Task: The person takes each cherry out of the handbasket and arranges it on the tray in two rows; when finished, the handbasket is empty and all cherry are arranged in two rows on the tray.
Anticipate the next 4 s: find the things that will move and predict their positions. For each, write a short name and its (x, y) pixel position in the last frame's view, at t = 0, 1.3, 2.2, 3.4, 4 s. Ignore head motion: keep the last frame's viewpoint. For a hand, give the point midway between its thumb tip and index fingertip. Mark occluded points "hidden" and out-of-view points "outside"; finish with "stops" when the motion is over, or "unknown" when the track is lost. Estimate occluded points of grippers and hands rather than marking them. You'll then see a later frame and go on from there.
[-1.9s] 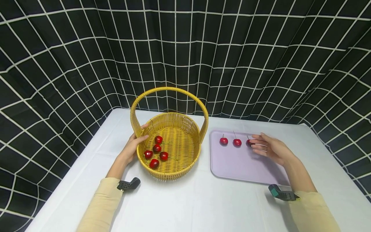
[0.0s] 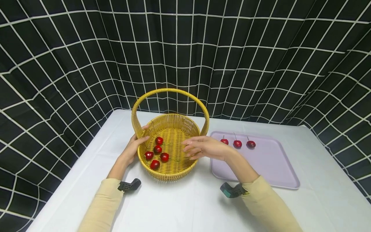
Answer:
right hand: (189, 144) (158, 159) (154, 167) (156, 168) (158, 169)

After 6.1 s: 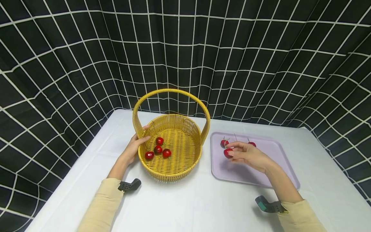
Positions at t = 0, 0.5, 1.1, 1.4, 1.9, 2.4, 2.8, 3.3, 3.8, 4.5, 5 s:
red cherry: (228, 153) (249, 148) (261, 145) (263, 146) (263, 148) stops
right hand: (232, 151) (254, 148) (266, 143) (269, 143) (267, 146) (268, 147) (270, 147) (274, 146) (278, 142) (261, 146) (230, 148)

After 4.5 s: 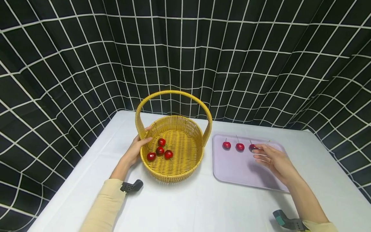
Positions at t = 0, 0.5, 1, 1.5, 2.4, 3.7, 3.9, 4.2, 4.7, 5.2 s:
red cherry: (169, 155) (169, 155) (169, 155) (169, 155) (169, 155) (168, 155) (167, 157) (166, 163) (164, 168) (164, 156)
right hand: (263, 148) (232, 150) (212, 147) (194, 143) (178, 138) (171, 144) (168, 147) (166, 154) (164, 166) (165, 157)

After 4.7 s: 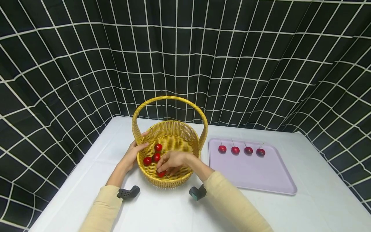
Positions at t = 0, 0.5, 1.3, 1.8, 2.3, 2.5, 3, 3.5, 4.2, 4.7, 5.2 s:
red cherry: (161, 173) (161, 160) (181, 152) (206, 165) (219, 165) (222, 166) stops
right hand: (161, 171) (162, 161) (182, 151) (209, 164) (222, 165) (225, 165) (227, 164) (229, 162) (230, 153) (212, 153) (187, 148)

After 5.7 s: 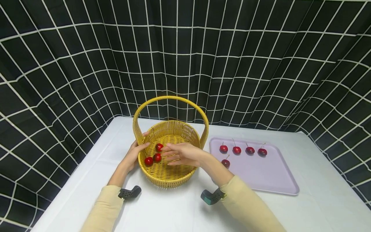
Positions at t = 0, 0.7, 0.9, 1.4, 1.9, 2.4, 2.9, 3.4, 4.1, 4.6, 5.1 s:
red cherry: (149, 161) (149, 161) (149, 161) (147, 163) (149, 167) (156, 159) (168, 157) (187, 156) (219, 161) (237, 162) (238, 165)
right hand: (168, 148) (157, 151) (155, 152) (150, 162) (149, 164) (157, 156) (171, 156) (190, 155) (222, 159) (239, 160) (241, 163)

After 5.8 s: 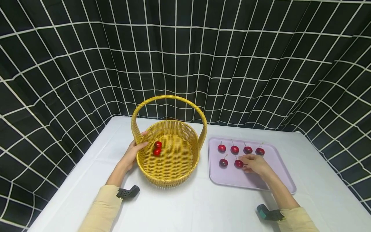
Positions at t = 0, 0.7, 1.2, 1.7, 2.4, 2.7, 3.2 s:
right hand: (244, 160) (249, 156) (246, 150) (226, 148) (194, 144) (183, 141) (173, 140)

